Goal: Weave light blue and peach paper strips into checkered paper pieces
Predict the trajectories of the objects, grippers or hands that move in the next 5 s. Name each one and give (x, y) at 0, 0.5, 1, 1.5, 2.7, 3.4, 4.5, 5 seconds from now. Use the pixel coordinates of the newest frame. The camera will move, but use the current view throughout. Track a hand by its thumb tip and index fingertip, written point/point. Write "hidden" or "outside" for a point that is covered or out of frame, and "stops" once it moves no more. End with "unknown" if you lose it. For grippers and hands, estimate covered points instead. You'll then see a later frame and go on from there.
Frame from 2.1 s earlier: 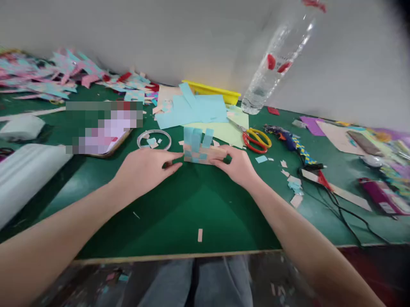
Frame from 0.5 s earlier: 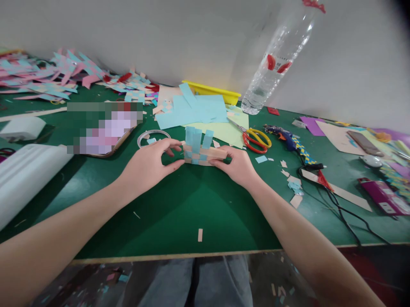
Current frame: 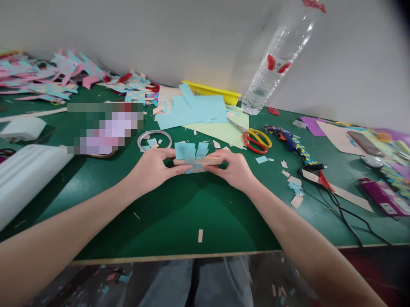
right hand: (207, 167)/(204, 162) (207, 165)/(206, 165) (205, 169)/(206, 170) (206, 168)/(204, 168) (206, 174)/(205, 170) (206, 173)/(207, 174) (210, 166)/(209, 168) (207, 170)/(207, 169)

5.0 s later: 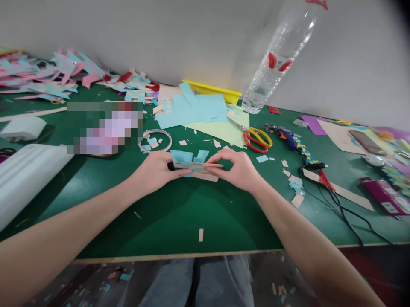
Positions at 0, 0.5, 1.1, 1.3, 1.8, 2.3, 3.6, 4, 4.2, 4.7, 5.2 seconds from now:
light blue and peach woven paper piece: (194, 165) (194, 166) (193, 167) (193, 167) (194, 168) (204, 153) (195, 159) (193, 162) stops
left hand: (193, 171)/(193, 168) (194, 167)/(191, 167) (193, 168)/(190, 169) (194, 168)/(191, 170) (196, 169)/(192, 172) (176, 141)/(183, 141) (193, 160)/(192, 160) (195, 168)/(192, 160) (195, 166)/(191, 160) (193, 162)/(189, 160) (194, 166)/(192, 161)
right hand: (207, 169)/(207, 168) (207, 170)/(208, 172) (205, 172)/(205, 173) (203, 173)/(204, 173) (201, 176)/(202, 178) (209, 160)/(212, 166) (232, 137)/(219, 146) (210, 158)/(213, 163) (207, 160)/(212, 165) (213, 156)/(213, 158) (209, 161)/(211, 162)

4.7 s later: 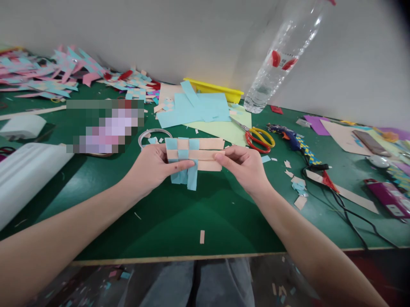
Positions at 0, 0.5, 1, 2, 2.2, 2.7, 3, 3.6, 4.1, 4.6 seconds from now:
light blue and peach woven paper piece: (192, 159) (193, 161) (192, 164) (188, 167) (186, 167) (192, 179) (195, 184) (192, 196) stops
left hand: (195, 163)/(190, 160) (196, 167)/(193, 161) (196, 166)/(191, 166) (193, 159)/(186, 160) (192, 158)/(185, 158) (184, 142)/(197, 150) (200, 166)/(199, 166) (198, 174)/(195, 180) (200, 179)/(199, 181) (200, 177)/(199, 179)
right hand: (215, 156)/(215, 158) (211, 162)/(213, 163) (211, 161)/(210, 162) (208, 165)/(211, 172) (209, 164)/(211, 171) (213, 159)/(221, 170) (210, 163)/(219, 172) (204, 170)/(211, 180) (203, 173)/(207, 182) (206, 170)/(209, 179)

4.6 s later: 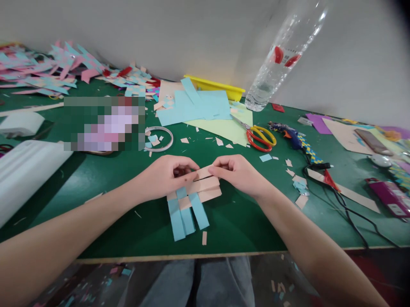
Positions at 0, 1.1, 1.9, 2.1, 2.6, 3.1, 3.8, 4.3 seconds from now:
light blue and peach woven paper piece: (192, 197) (192, 174) (190, 171) (190, 171) (193, 174) (197, 176) stops
left hand: (201, 176)/(199, 177) (196, 161)/(192, 157) (195, 165)/(189, 162) (195, 164)/(189, 163) (196, 164)/(192, 157) (198, 181)/(194, 155) (195, 180)/(196, 165) (197, 179)/(197, 166)
right hand: (207, 169)/(210, 177) (208, 168)/(211, 173) (209, 168)/(214, 173) (210, 167)/(214, 172) (207, 170)/(212, 177) (209, 173)/(208, 157) (209, 179)/(203, 170) (208, 179)/(204, 172)

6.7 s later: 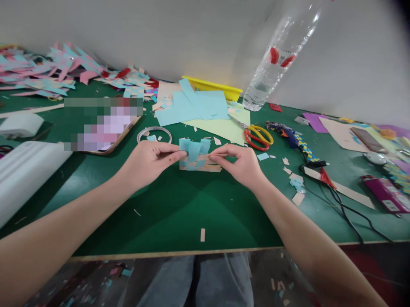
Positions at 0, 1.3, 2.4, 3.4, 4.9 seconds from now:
light blue and peach woven paper piece: (198, 157) (197, 157) (192, 163) (191, 165) (194, 162)
left hand: (186, 153)/(184, 160) (185, 154)/(181, 161) (198, 165)/(194, 164) (195, 162)/(194, 164) (187, 149)/(189, 158)
right hand: (212, 158)/(210, 158) (211, 159)/(209, 160) (204, 167)/(201, 169) stops

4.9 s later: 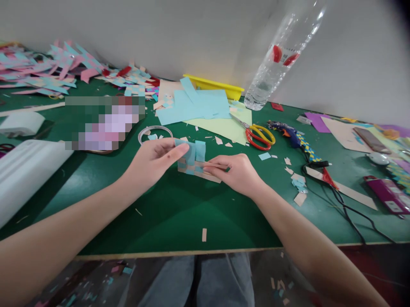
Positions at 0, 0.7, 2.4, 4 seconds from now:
light blue and peach woven paper piece: (196, 162) (202, 167) (212, 175) (191, 166)
left hand: (190, 148)/(191, 157) (197, 165)/(200, 164) unknown
right hand: (204, 169)/(204, 170) (201, 168)/(202, 160) (204, 174)/(199, 172) (205, 168)/(204, 171)

